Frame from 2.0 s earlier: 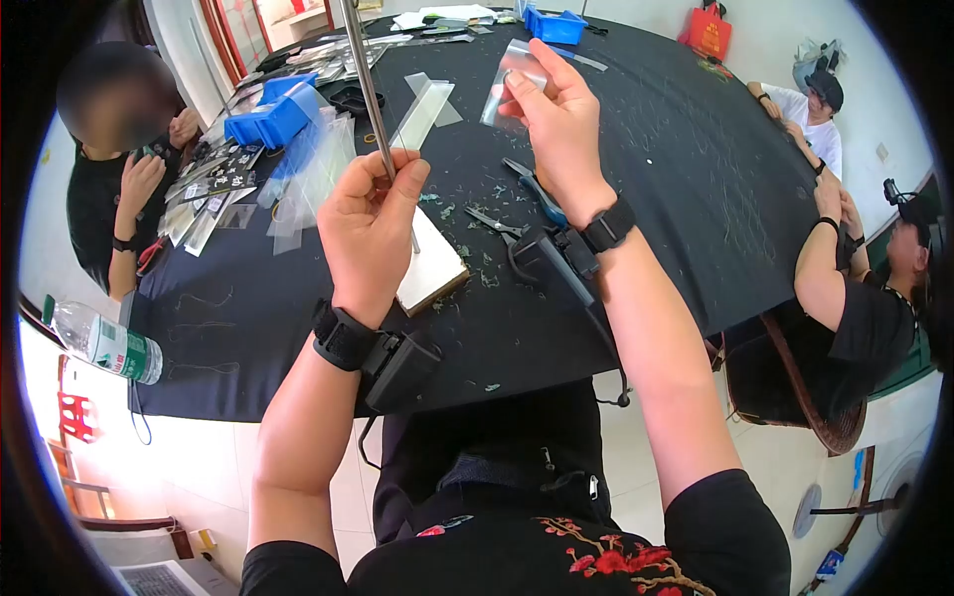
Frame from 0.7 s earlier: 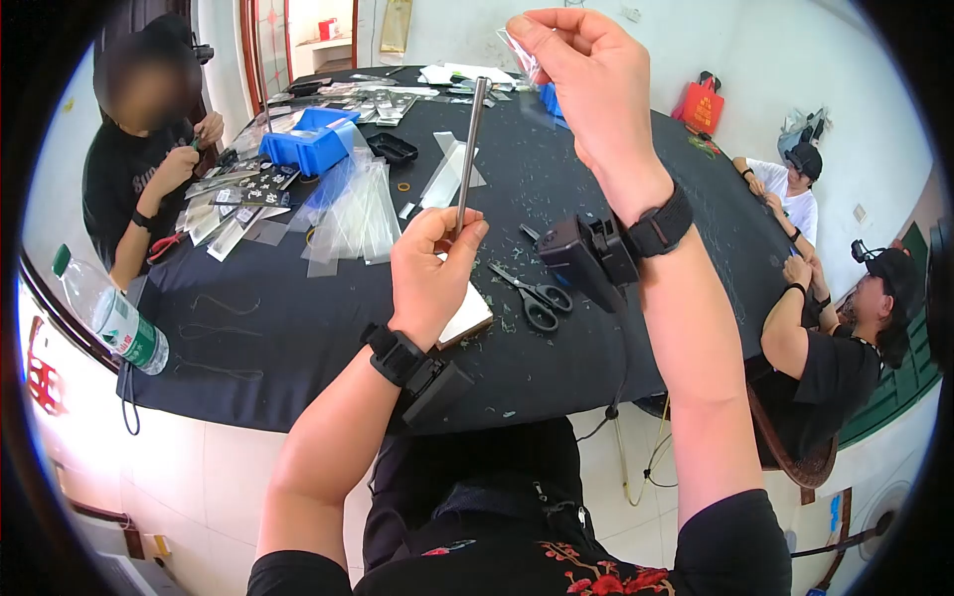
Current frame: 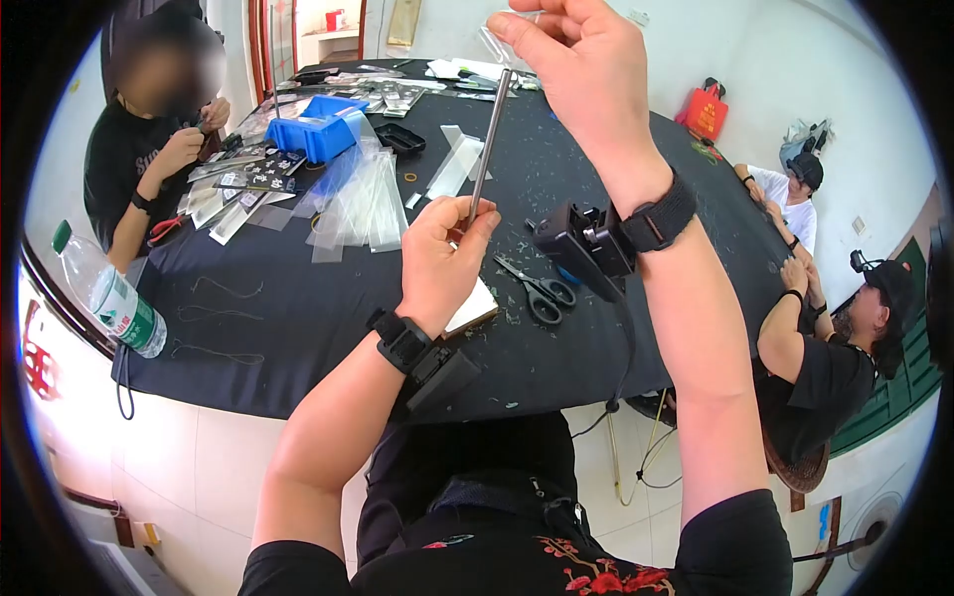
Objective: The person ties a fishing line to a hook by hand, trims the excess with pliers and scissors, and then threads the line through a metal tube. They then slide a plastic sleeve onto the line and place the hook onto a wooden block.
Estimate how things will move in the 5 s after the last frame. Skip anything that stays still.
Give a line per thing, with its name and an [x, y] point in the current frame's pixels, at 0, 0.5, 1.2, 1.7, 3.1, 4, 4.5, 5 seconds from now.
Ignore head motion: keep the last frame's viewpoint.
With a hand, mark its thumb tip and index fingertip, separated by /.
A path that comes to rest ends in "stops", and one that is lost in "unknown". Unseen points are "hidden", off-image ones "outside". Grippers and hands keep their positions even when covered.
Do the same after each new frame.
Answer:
clear plastic sleeve: [502, 48] [518, 53] [522, 51] [525, 53] [524, 64] [517, 89] [487, 141] [485, 137]
left hand: [492, 219]/[487, 210] [490, 217]/[486, 212] [489, 218]/[486, 211] [490, 216]/[487, 210] [491, 217]/[486, 210] [492, 217]/[486, 210] [493, 224]/[486, 216] [495, 203]/[468, 147]
right hand: [510, 20]/[523, 16] [524, 28]/[533, 19] [530, 33]/[541, 22] [538, 24]/[547, 10] [532, 33]/[545, 25] [544, 62]/[552, 47] [497, 194]/[526, 125] [484, 249]/[497, 208]

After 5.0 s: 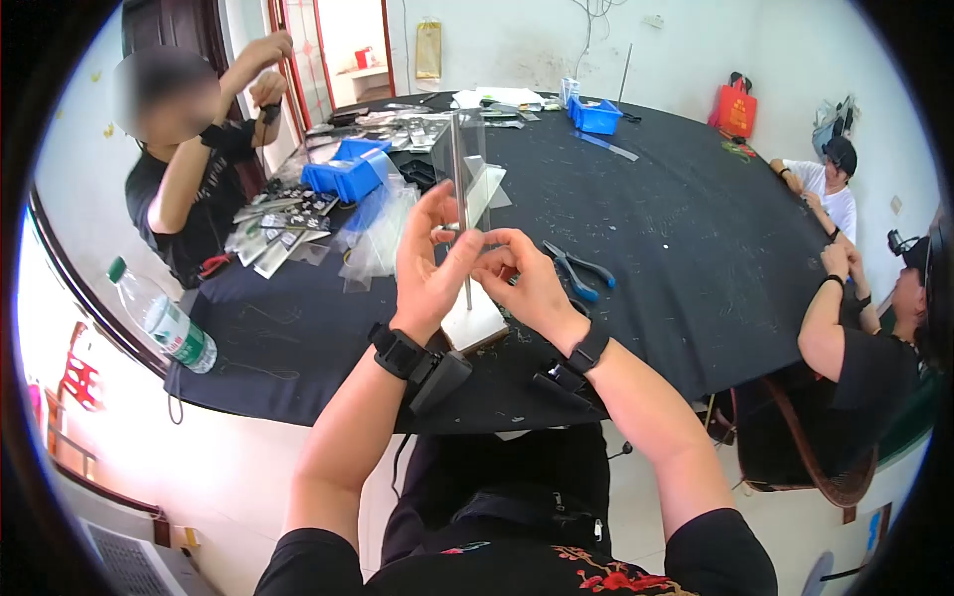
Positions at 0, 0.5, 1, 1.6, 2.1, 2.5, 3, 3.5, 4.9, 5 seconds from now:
clear plastic sleeve: [467, 171] [471, 194] [462, 198] [320, 231] [233, 260] [342, 263] [376, 191] hidden hidden hidden
left hand: [475, 232]/[449, 184] [456, 114]/[443, 118] [459, 87]/[450, 96] unknown
right hand: [482, 274]/[490, 235] [511, 266]/[515, 241] [510, 269]/[514, 249] [513, 267]/[516, 256] [513, 269]/[514, 261] [512, 270]/[513, 265] [517, 266]/[517, 268] [513, 260]/[515, 259] [719, 295]/[721, 292] [728, 282]/[731, 281]

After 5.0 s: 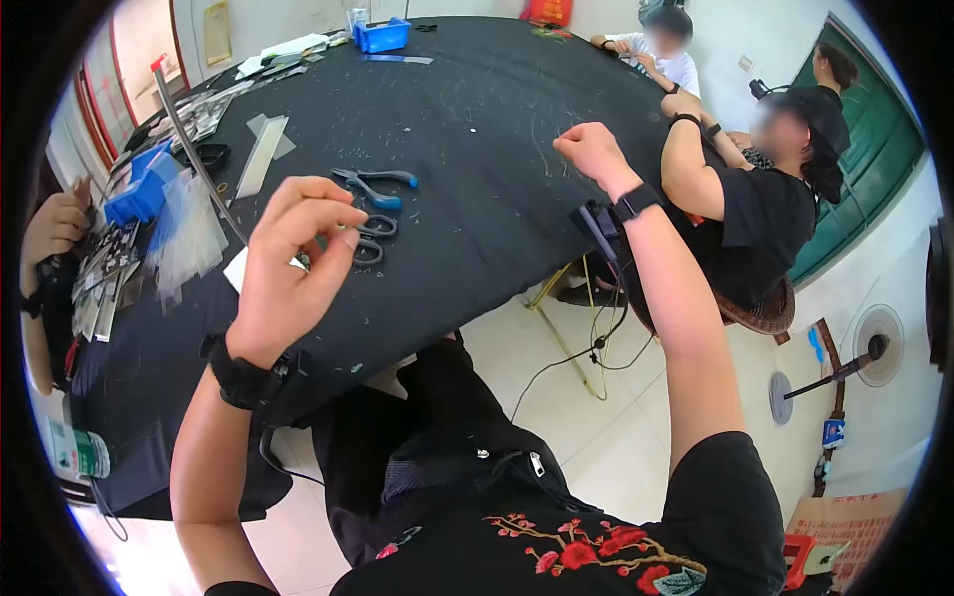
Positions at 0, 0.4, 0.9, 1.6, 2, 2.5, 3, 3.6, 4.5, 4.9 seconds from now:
thin green fishing line: [547, 149] [543, 156] [491, 127] [285, 176] [288, 193] [333, 165] [292, 208] [293, 209] [288, 200] [292, 200]
left hand: [338, 234]/[351, 220] [330, 242]/[337, 232] [328, 249]/[336, 227] [292, 218]/[284, 194] [291, 214]/[287, 204] [296, 221]/[294, 216] [293, 219]/[284, 205] [294, 217]/[270, 197] [282, 214]/[259, 190] [285, 212]/[262, 184]
right hand: [554, 142]/[559, 142] [543, 160]/[559, 154] [492, 126]/[495, 135] [291, 164]/[281, 176] [297, 175]/[284, 184] [413, 68]/[405, 72] [301, 208]/[291, 198] [302, 197]/[299, 193] [298, 196]/[298, 194] [301, 204]/[301, 199]

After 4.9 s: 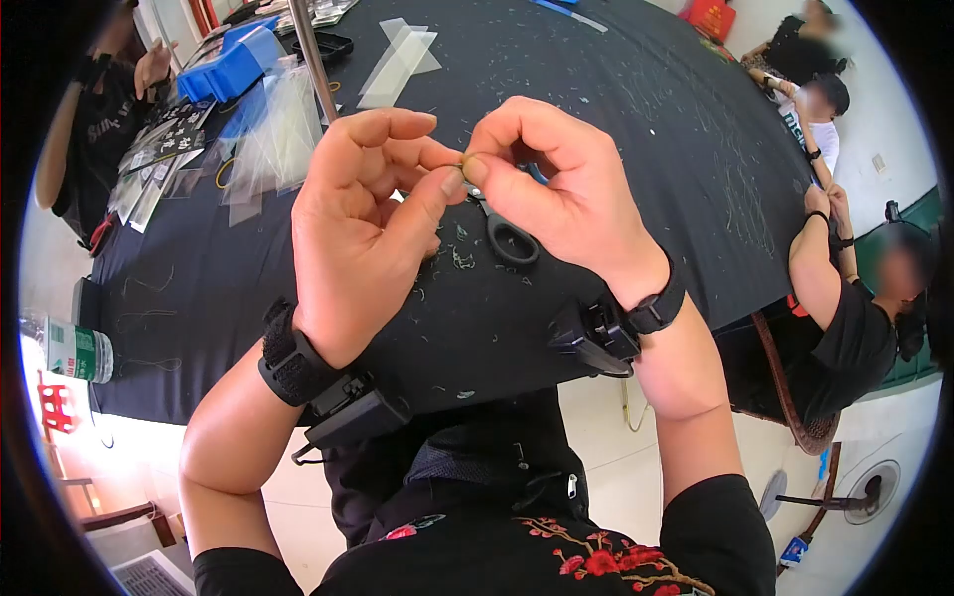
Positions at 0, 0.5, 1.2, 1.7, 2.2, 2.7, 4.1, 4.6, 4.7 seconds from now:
left hand: [447, 175]/[419, 117] [442, 176]/[411, 114] [435, 166]/[398, 109] [445, 173]/[410, 110] [446, 184]/[417, 119] [447, 174]/[411, 108] [437, 167]/[414, 102] [435, 171]/[422, 114] [434, 170]/[419, 114]
right hand: [478, 174]/[479, 165] [483, 158]/[470, 152] [485, 155]/[483, 149] [483, 169]/[481, 157] [473, 174]/[478, 166] [480, 161]/[480, 157] stops

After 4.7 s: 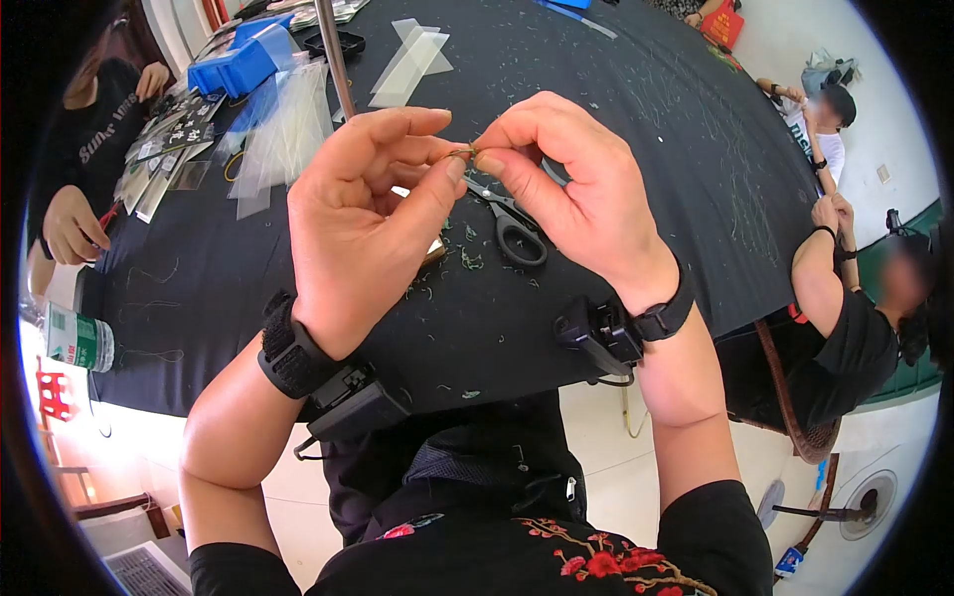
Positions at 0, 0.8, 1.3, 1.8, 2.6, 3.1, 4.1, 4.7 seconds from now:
left hand: [449, 169]/[437, 112] [448, 175]/[438, 118] [452, 172]/[435, 114] [458, 178]/[438, 114] [451, 163]/[453, 144] [453, 162]/[457, 148] stops
right hand: [495, 162]/[496, 151] [495, 175]/[492, 163] [506, 175]/[498, 161] [494, 175]/[489, 156] [498, 170]/[497, 162] [510, 155]/[507, 150] [503, 159]/[503, 152] [506, 174]/[518, 164]

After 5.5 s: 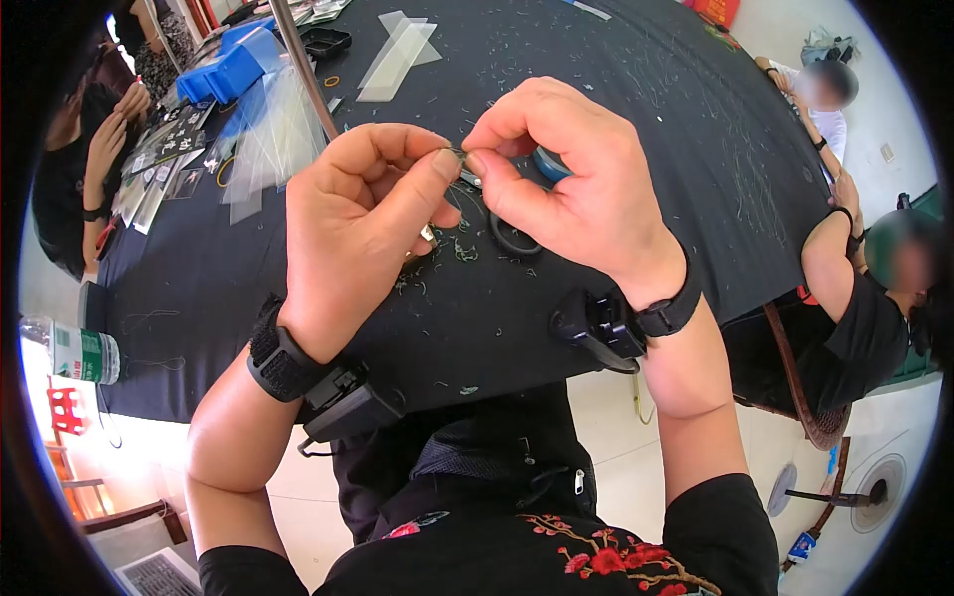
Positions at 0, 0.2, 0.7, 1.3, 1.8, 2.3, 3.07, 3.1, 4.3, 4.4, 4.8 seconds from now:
thin green fishing line: [461, 152] [461, 150] [464, 153] [453, 139] [472, 167] [474, 171] [466, 155] [464, 152] [460, 151] [459, 154] [473, 165]
small metal fishing hook: [455, 152] [450, 149] hidden hidden [468, 170] [466, 172] [460, 155] [459, 154] [454, 149] [453, 151] [467, 163]
left hand: [442, 160]/[439, 149] [436, 157]/[437, 148] [448, 163]/[448, 154] [424, 148]/[433, 137] [449, 170]/[453, 155] [444, 168]/[448, 148] [440, 158]/[450, 151] [441, 157]/[451, 152] [433, 152]/[442, 140] [434, 155]/[440, 141] [443, 170]/[443, 147]
right hand: [487, 167]/[494, 152] [493, 160]/[499, 144] [488, 163]/[485, 149] [498, 139]/[484, 127] [497, 160]/[479, 158] [497, 129]/[473, 154] [504, 134]/[479, 131] [500, 139]/[477, 133] [488, 158]/[473, 145] [484, 163]/[472, 151] [496, 166]/[484, 162]

